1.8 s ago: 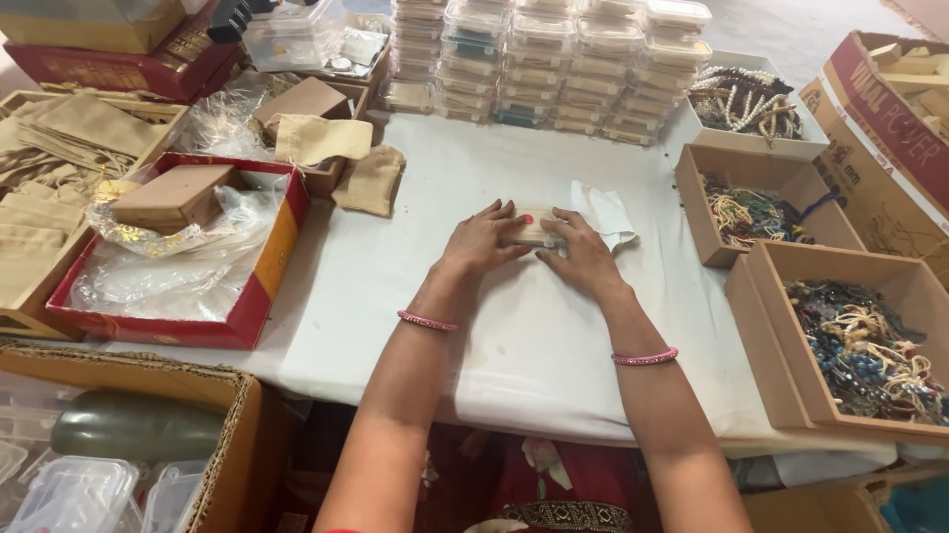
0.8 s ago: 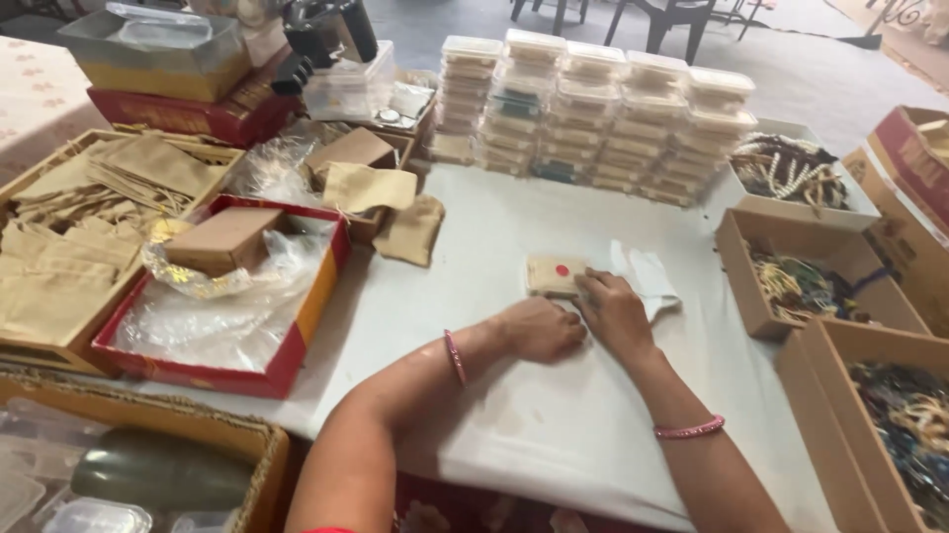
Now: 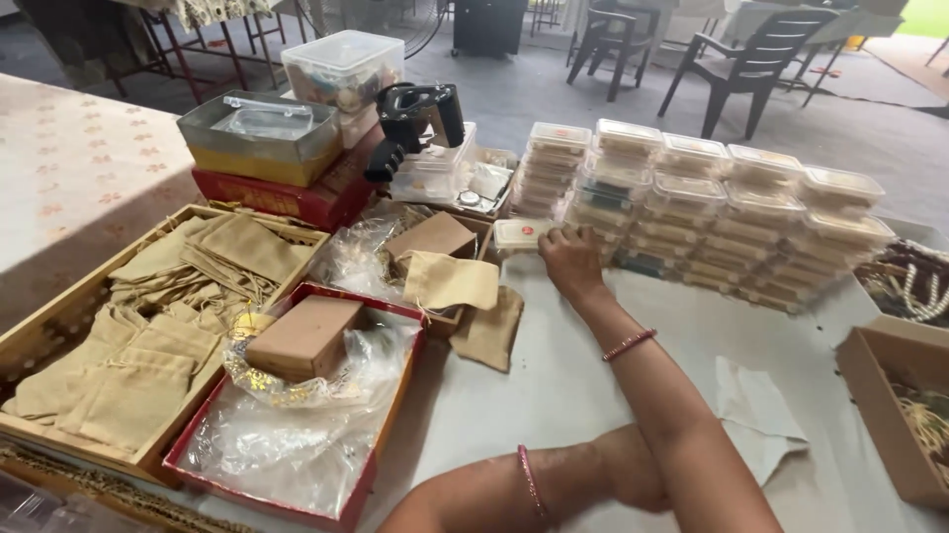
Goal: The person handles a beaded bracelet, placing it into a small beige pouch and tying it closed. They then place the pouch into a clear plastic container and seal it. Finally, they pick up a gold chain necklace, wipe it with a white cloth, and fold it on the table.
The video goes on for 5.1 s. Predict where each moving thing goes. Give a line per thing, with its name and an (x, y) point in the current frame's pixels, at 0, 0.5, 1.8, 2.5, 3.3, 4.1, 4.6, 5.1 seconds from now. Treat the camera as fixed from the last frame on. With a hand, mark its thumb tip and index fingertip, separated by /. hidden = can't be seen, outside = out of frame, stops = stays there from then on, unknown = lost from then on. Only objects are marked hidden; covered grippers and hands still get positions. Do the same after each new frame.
small clear plastic container with red sticker: (525, 234) (525, 214) (542, 224) stops
gold multi-strand chain necklace: hidden hidden (941, 427) (922, 403) (702, 480) (690, 495) (685, 486) (688, 473)
cream cord necklace with dark beads: hidden hidden hidden outside (879, 497) stops
left hand: (689, 493)/(694, 485) (703, 489)/(705, 480) (679, 443)/(654, 432) (653, 375)/(647, 373) (662, 447)/(671, 430) (674, 440)/(674, 428) (677, 418)/(671, 414) (676, 397)/(660, 401)
right hand: (540, 251)/(542, 239) (546, 226)/(542, 225) (948, 439)/(932, 426) (869, 296)/(869, 288) (712, 408)/(704, 399) (696, 452)/(694, 436) (696, 457)/(692, 449) (682, 413)/(686, 407)

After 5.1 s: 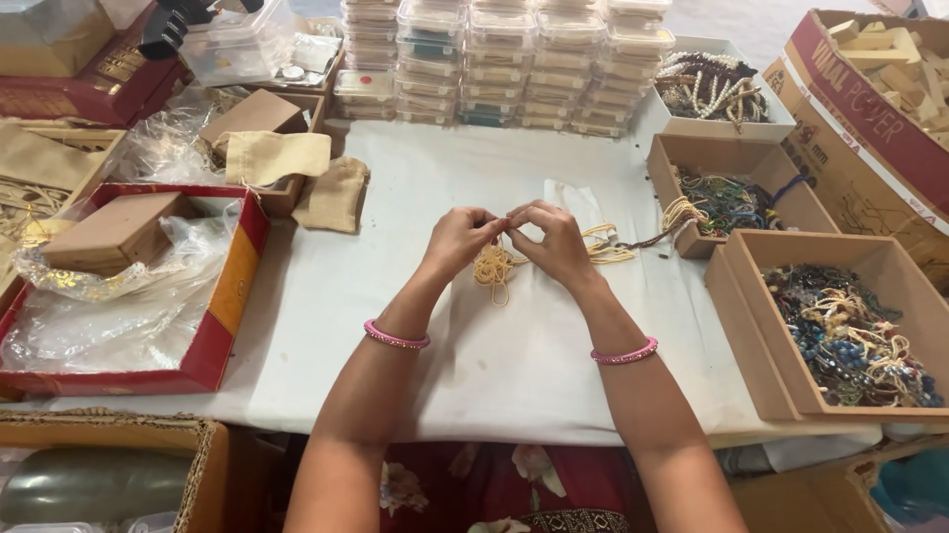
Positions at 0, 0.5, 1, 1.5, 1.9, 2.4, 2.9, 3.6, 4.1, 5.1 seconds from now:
gold multi-strand chain necklace: (494, 259) (487, 218) (472, 239) (444, 234) (446, 237) (441, 237) (496, 225) (490, 232) (490, 229) (513, 224)
white wiping cloth: (574, 201) (574, 201) (574, 201) (574, 201) (574, 201) (574, 201) (574, 201) (556, 222) (600, 181) (463, 223)
left hand: (507, 222)/(500, 232) (455, 181)/(474, 192) (418, 182)/(430, 187) (374, 190)/(388, 192) (400, 186)/(404, 199) (409, 192)/(406, 203) (466, 195)/(473, 203) (438, 223)/(428, 223) (429, 222)/(419, 219) (438, 223)/(427, 216)
right hand: (509, 232)/(512, 227) (528, 224)/(526, 227) (524, 230)/(526, 223) (540, 226)/(546, 224) (568, 216)/(569, 204) (556, 216)/(564, 197) (505, 247)/(498, 240) (566, 216)/(578, 201) (613, 185)/(626, 166) (489, 249)/(450, 232)

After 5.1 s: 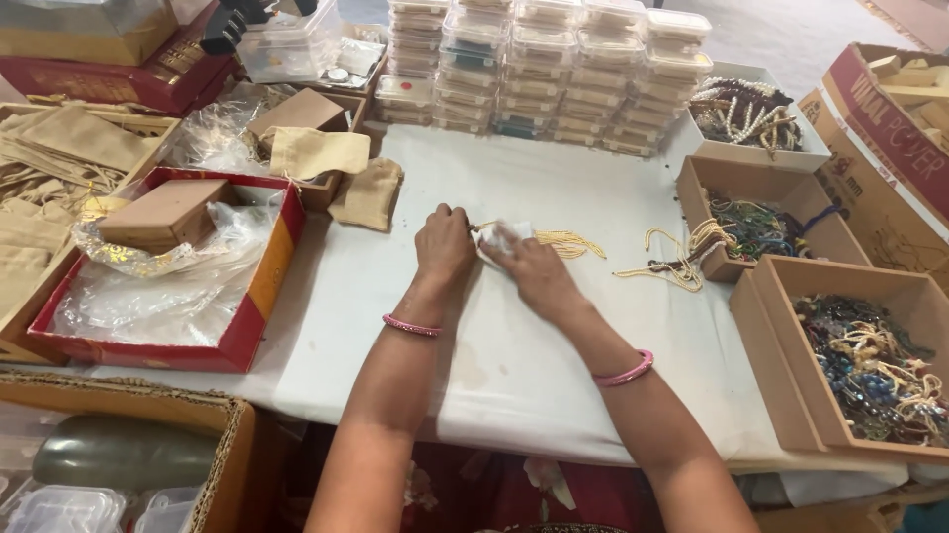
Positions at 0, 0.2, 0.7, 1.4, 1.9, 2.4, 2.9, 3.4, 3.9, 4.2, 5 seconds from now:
gold multi-strand chain necklace: (546, 240) (503, 235) (553, 231) (506, 231) (499, 227) (523, 231) (525, 235) (525, 236) (514, 230) (517, 246) (536, 202)
white wiping cloth: (504, 237) (527, 240) (496, 235) (547, 208) (546, 228) (594, 242) (594, 242) (594, 242) (594, 242) (594, 242) (624, 229)
left hand: (472, 234)/(461, 226) (472, 226)/(462, 227) (473, 231)/(462, 230) (467, 217)/(462, 221) (466, 207)/(468, 217) (514, 221)/(517, 227) (513, 222)/(521, 222) (514, 234)/(520, 226) (501, 212)/(511, 231) (496, 218)/(513, 232) (544, 154)/(527, 157)
right hand: (522, 263)/(484, 243) (546, 250)/(518, 244) (523, 246)/(496, 221) (565, 230)/(546, 205) (565, 247)/(551, 225) (526, 237)/(530, 230) (540, 228)/(535, 232) (537, 235)/(538, 229) (513, 245)/(512, 230) (517, 246)/(519, 227) (626, 235)/(628, 187)

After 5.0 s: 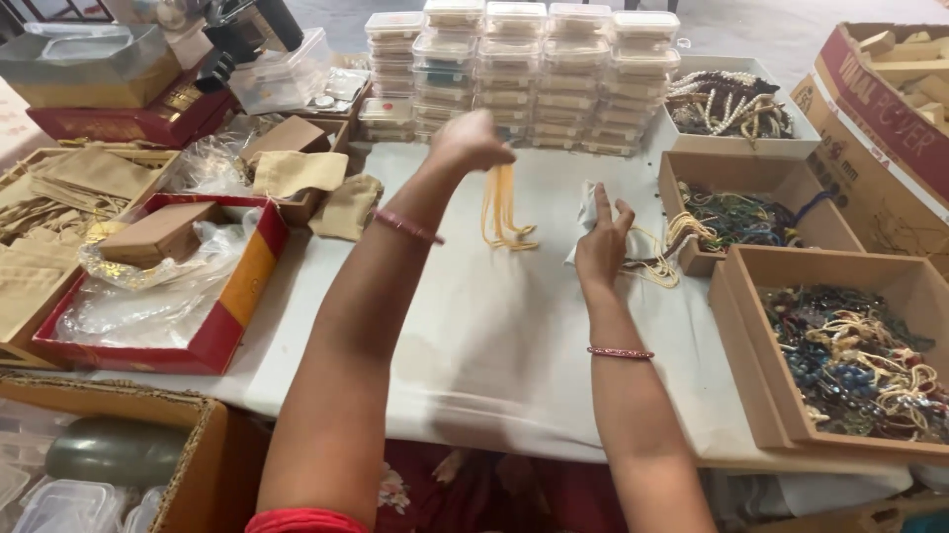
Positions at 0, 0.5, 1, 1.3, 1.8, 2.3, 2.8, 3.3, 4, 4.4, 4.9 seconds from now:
gold multi-strand chain necklace: (501, 204) (618, 186) (502, 245) (489, 243) (542, 230) (520, 240) (502, 245) (548, 242) (546, 239) (514, 244) (492, 242)
white wiping cloth: (596, 225) (624, 248) (559, 191) (509, 255) (485, 216) (599, 200) (545, 214) (472, 243) (484, 228) (586, 219) (517, 223)
left hand: (504, 158)/(489, 163) (586, 130)/(578, 141) (469, 239)/(461, 240) (469, 239)/(460, 235) (475, 246)/(469, 237) (474, 245)/(464, 243) (467, 247)/(461, 243) (452, 228)/(449, 227) (460, 235)/(453, 234) stops
right hand: (601, 232)/(598, 185) (657, 216)/(669, 208) (558, 217)/(547, 182) (519, 264)/(512, 265) (503, 247)/(476, 224) (594, 215)/(598, 190) (528, 232)/(537, 213) (477, 269)/(483, 254) (492, 256)/(468, 240) (579, 231)/(571, 223) (528, 245)/(508, 225)

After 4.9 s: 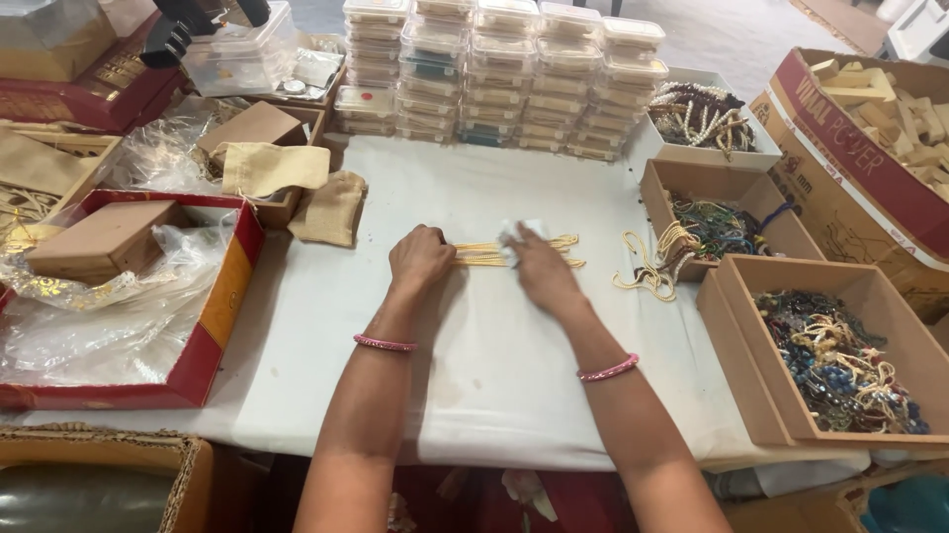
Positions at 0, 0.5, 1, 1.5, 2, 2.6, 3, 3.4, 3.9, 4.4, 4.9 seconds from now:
gold multi-strand chain necklace: (486, 255) (470, 257) (508, 253) (488, 254) (548, 251) (509, 252) (544, 250) (507, 255) (493, 254) (536, 251) (497, 253)
white wiping cloth: (519, 237) (488, 244) (578, 231) (531, 228) (485, 231) (586, 227) (492, 239) (577, 224) (540, 231) (480, 234) (546, 208)
right hand: (528, 259)/(504, 237) (498, 270)/(490, 257) (583, 246)/(578, 232) (515, 251)/(521, 253) (500, 258)/(476, 240) (570, 245)/(563, 230) (505, 266)/(477, 252) (575, 249)/(563, 237) (544, 254)/(525, 242) (492, 260)/(472, 248) (538, 232)/(528, 227)

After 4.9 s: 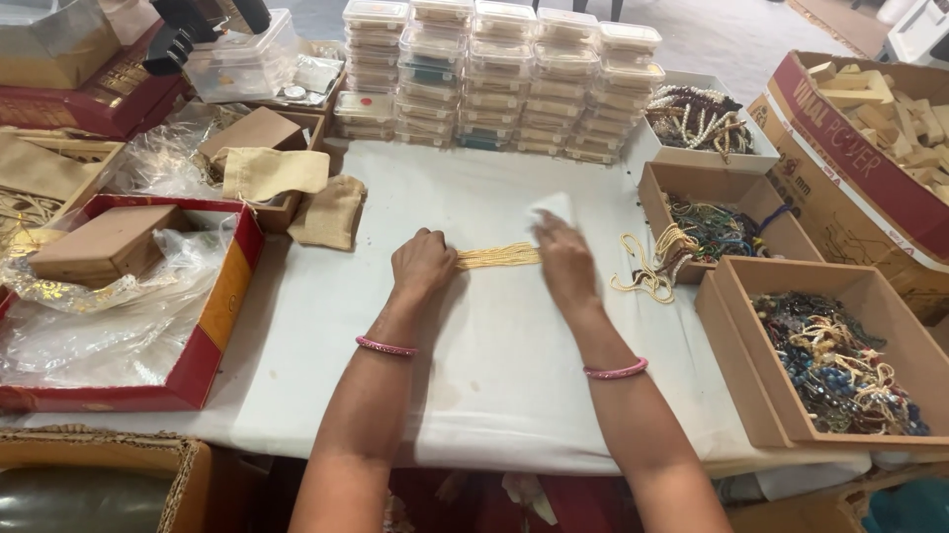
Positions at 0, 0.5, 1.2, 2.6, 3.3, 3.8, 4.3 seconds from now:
gold multi-strand chain necklace: (501, 256) (504, 253) (501, 253) (505, 248) (496, 255) (486, 254) (548, 250)
white wiping cloth: (550, 212) (570, 231) (559, 236) (572, 237) (593, 276) (518, 232) (489, 228)
right hand: (542, 235)/(532, 230) (555, 251)/(552, 244) (556, 253)/(550, 256) (554, 246)/(548, 257) (543, 248)/(529, 244) (526, 255)/(500, 235) (500, 258)/(478, 239)

